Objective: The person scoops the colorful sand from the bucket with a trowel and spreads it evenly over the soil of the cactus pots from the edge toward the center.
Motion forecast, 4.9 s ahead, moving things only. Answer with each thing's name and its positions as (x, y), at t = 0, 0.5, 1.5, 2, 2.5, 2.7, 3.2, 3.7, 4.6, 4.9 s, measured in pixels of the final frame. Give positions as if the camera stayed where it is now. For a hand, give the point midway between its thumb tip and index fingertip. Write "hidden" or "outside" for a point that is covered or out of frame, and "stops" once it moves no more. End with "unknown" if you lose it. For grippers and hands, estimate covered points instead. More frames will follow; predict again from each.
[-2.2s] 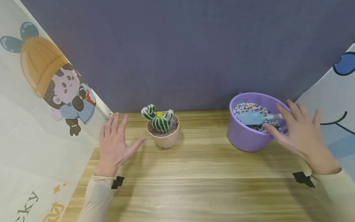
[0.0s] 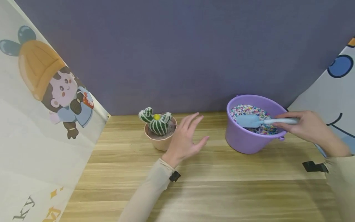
light blue trowel: (262, 122) (263, 121) (265, 122) (287, 118) (306, 116) (309, 117) (273, 118) (266, 117) (277, 113) (277, 113)
left hand: (208, 127) (225, 121) (239, 115) stops
right hand: (280, 123) (279, 123) (280, 123) (306, 117) (331, 114) (326, 114) (291, 118) (280, 120) (296, 114) (297, 114)

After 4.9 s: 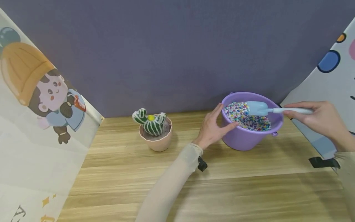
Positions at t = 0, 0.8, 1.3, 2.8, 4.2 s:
light blue trowel: (270, 110) (269, 109) (264, 109) (235, 114) (214, 116)
right hand: (290, 110) (289, 109) (283, 108) (252, 113) (227, 114)

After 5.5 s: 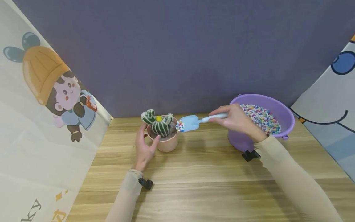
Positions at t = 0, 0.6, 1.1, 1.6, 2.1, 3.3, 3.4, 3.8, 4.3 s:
light blue trowel: (200, 121) (197, 121) (195, 121) (194, 119) (193, 119) (191, 118) (193, 117) (203, 116) (220, 114)
left hand: (154, 129) (156, 129) (155, 129) (155, 129) (155, 130) (157, 131) (156, 131) (155, 132) (174, 133)
right hand: (212, 119) (206, 119) (203, 118) (202, 117) (200, 117) (196, 117) (199, 115) (213, 113) (232, 112)

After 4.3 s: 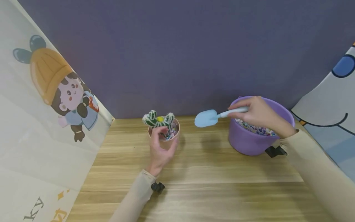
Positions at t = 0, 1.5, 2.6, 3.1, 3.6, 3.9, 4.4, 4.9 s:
light blue trowel: (219, 115) (253, 111) (286, 116) (297, 117) (295, 117) (281, 120) (261, 118) (260, 118)
left hand: (174, 134) (207, 128) (232, 125) (238, 120) stops
right hand: (231, 114) (269, 111) (304, 115) (314, 116) (312, 115) (299, 116) (274, 118) (275, 118)

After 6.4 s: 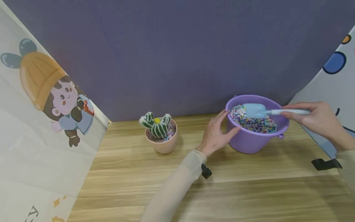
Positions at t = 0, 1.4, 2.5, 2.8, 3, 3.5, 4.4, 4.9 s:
light blue trowel: (268, 112) (250, 115) (236, 120) (231, 119) (228, 119) (223, 121) (213, 130) (205, 131)
left hand: (236, 119) (214, 128) (196, 131) (188, 131) (183, 131) (171, 134) (150, 143) (150, 137)
right hand: (287, 111) (267, 115) (251, 118) (246, 118) (244, 117) (237, 119) (227, 129) (217, 129)

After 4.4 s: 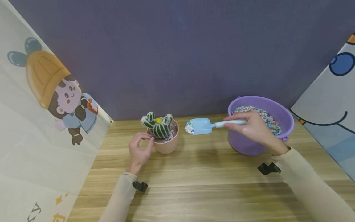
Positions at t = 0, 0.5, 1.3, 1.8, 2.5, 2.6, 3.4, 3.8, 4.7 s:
light blue trowel: (214, 125) (205, 126) (194, 129) (191, 129) (191, 128) (191, 128) stops
left hand: (153, 139) (152, 134) (157, 134) (157, 133) (158, 133) (158, 132) (163, 133) stops
right hand: (227, 124) (218, 124) (204, 127) (199, 128) stops

